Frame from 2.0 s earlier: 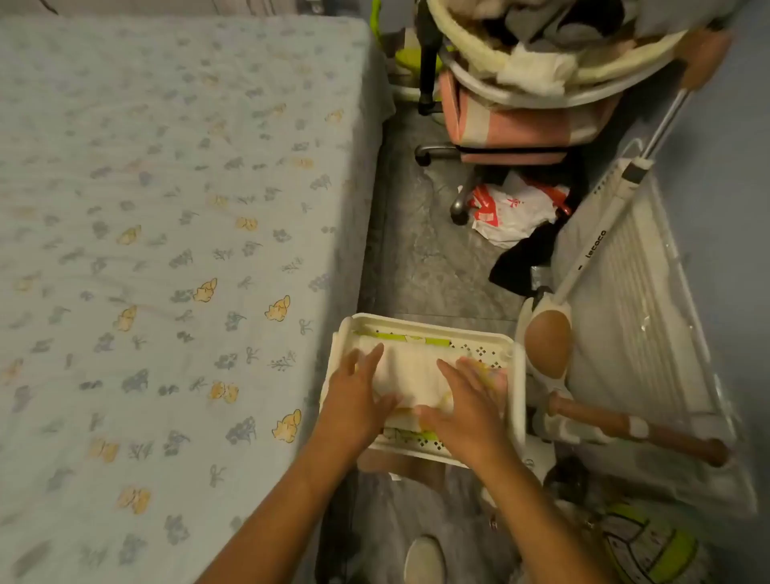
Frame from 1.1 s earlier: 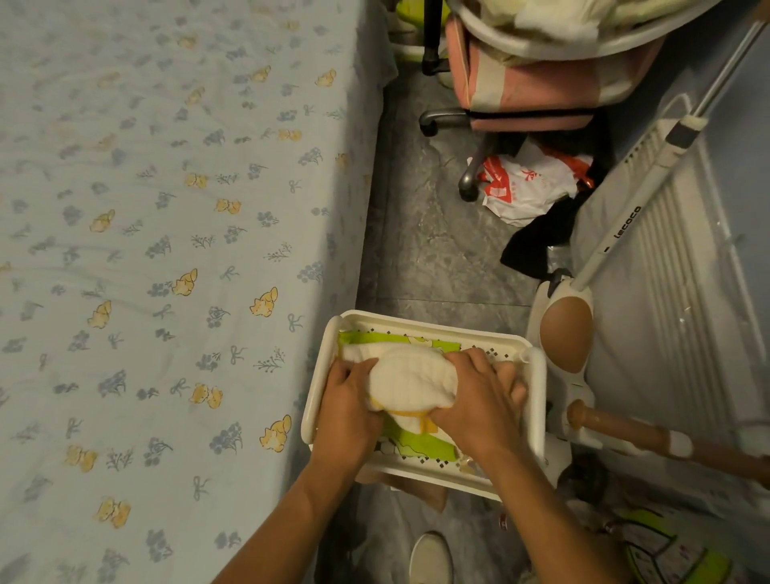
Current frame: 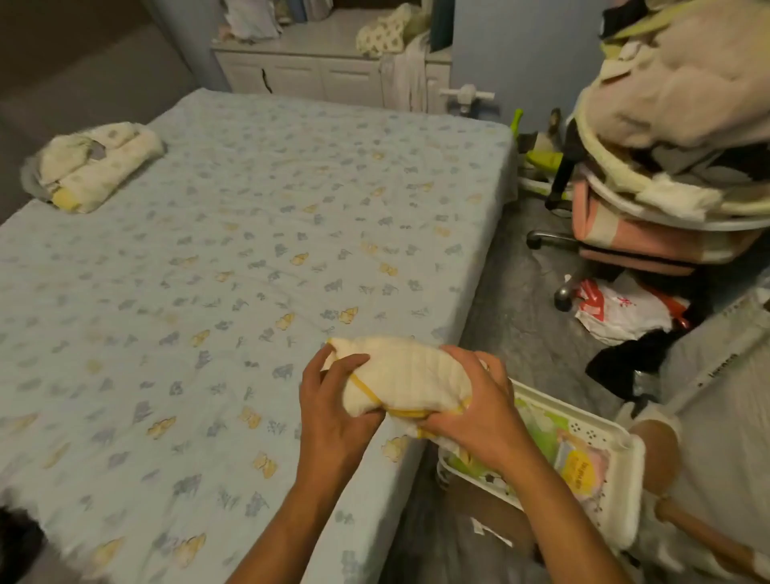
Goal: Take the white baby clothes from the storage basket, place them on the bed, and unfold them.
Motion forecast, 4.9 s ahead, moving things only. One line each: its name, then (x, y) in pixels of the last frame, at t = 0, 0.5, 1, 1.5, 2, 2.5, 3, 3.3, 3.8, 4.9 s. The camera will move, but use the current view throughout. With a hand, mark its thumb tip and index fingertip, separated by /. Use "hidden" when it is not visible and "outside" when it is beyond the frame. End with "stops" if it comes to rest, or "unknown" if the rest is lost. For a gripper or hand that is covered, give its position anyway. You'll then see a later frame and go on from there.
white baby bodysuit with yellow trim: (403, 377) (56, 437) (35, 412) (165, 374) (223, 332) (250, 339) (248, 316) (269, 323) (267, 318) (268, 317)
left hand: (383, 410)/(370, 360) (30, 482)/(14, 416) (9, 445)/(15, 383) (145, 395)/(150, 353) (208, 347)/(210, 313) (231, 354)/(233, 321) (231, 288)/(239, 280) (260, 311)/(273, 308) (253, 307)/(262, 287) (237, 346)/(247, 327)
right hand: (421, 423)/(437, 351) (68, 488)/(115, 397) (27, 452)/(89, 384) (160, 397)/(201, 358) (218, 352)/(251, 323) (248, 356)/(279, 334) (268, 309)/(287, 299) (277, 316)/(284, 310) (264, 320)/(275, 310) (251, 349)/(279, 340)

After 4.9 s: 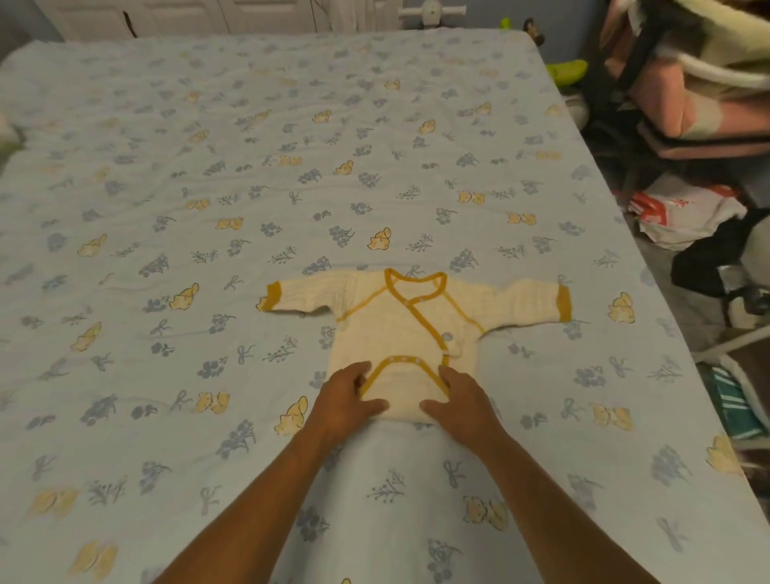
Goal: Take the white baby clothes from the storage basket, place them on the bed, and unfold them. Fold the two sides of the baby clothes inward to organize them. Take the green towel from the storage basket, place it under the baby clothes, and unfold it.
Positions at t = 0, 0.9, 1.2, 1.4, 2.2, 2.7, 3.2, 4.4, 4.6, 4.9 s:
white baby bodysuit with yellow trim: (407, 337) (406, 372) (400, 368) (405, 371) (406, 373) (401, 358) stops
left hand: (390, 404)/(372, 366) (396, 449)/(400, 407) (380, 401)/(384, 410) (354, 385)/(351, 385) (267, 395)/(256, 358) (327, 374)/(314, 357) outside outside outside outside
right hand: (419, 400)/(439, 367) (472, 506)/(439, 483) (446, 491)/(419, 447) (413, 442)/(404, 400) (494, 393)/(535, 367) (538, 388)/(565, 364) outside outside outside outside

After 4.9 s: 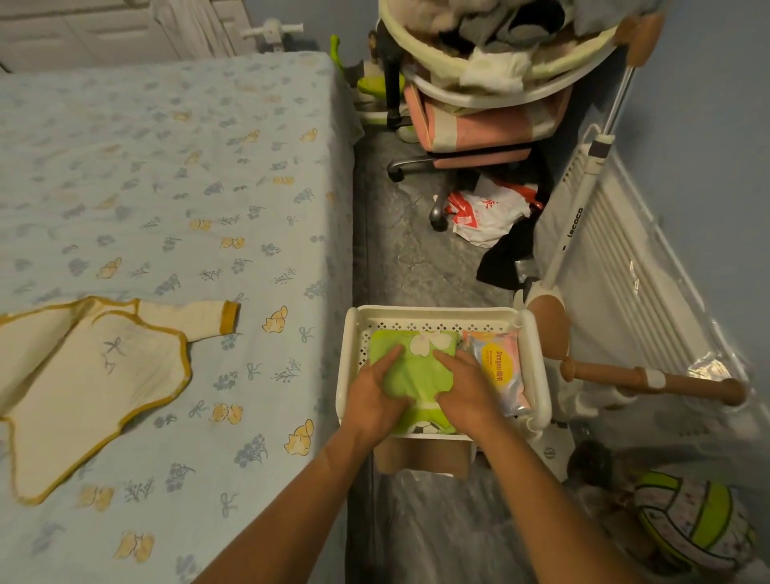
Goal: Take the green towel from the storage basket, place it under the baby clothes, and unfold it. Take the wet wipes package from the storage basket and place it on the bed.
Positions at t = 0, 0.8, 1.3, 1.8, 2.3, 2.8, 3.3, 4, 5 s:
green patterned towel: (414, 378) (168, 418) (51, 486) (103, 465) (92, 467) (54, 496) (52, 532) (40, 518) (40, 518)
left hand: (411, 402)/(401, 347) (56, 476)/(33, 385) outside (20, 463)/(27, 428) outside outside outside outside (467, 387)/(456, 348)
right hand: (442, 397)/(435, 351) (117, 460)/(137, 380) outside/(21, 454) (54, 469)/(70, 429) (50, 480)/(69, 464) outside outside outside (463, 388)/(493, 354)

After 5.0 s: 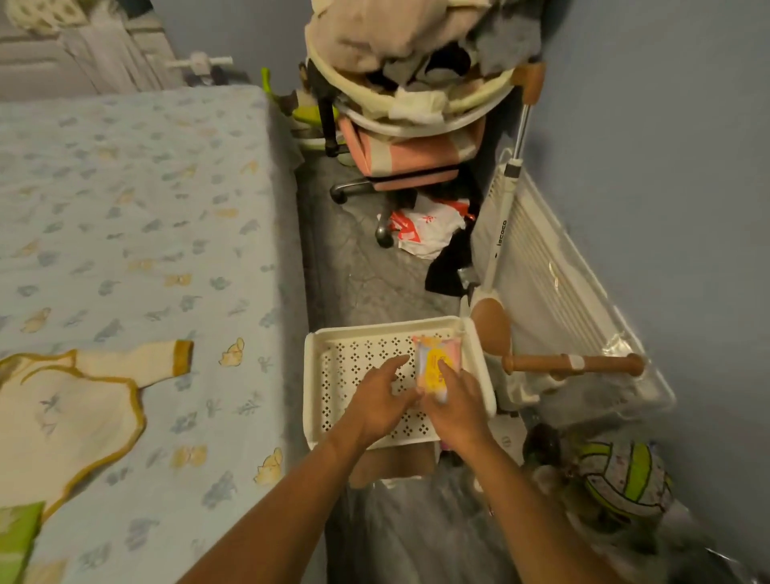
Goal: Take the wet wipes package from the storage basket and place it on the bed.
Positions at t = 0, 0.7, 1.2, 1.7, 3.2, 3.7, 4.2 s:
pink wet wipes package: (438, 367) (405, 364) (133, 435) (49, 569) (73, 555) (54, 560) outside
left hand: (423, 392)/(409, 357) (406, 386)/(399, 342) (171, 453)/(150, 395) outside/(65, 540) (80, 573)/(84, 526) (69, 577)/(78, 519) outside
right hand: (419, 393)/(443, 359) (409, 378)/(414, 335) (181, 441)/(179, 376) (85, 579)/(97, 515) (103, 576)/(99, 515) (93, 549)/(112, 488) outside/(80, 324)

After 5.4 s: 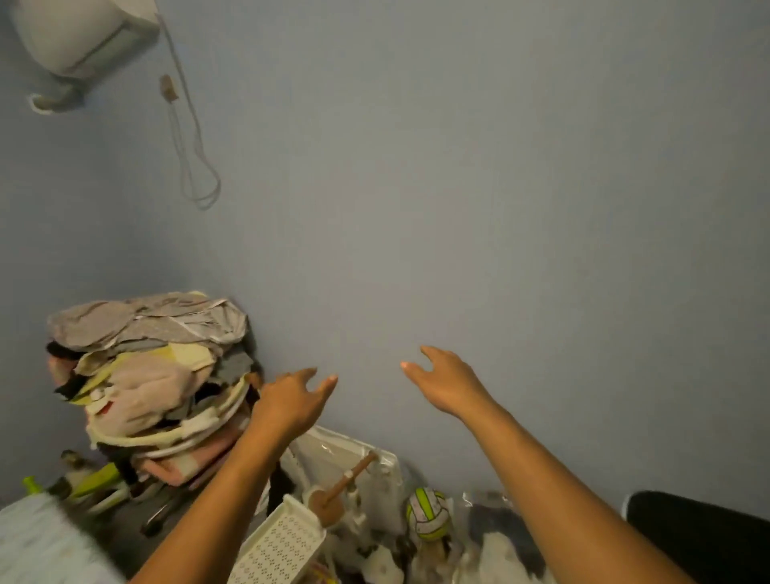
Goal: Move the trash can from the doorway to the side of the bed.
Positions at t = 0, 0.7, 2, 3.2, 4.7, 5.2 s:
left hand: (334, 376)/(314, 373) outside outside outside unknown
right hand: (403, 362)/(424, 345) outside unknown

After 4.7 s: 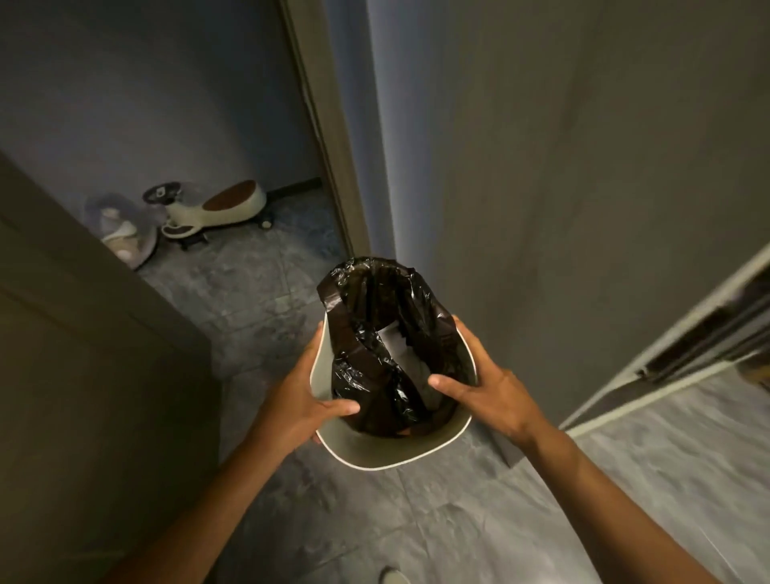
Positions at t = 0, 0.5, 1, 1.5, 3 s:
trash can with black liner: (391, 364) outside outside outside outside
left hand: (361, 411)/(324, 321) outside/(584, 465) outside outside outside
right hand: (430, 378)/(456, 315) outside outside outside outside

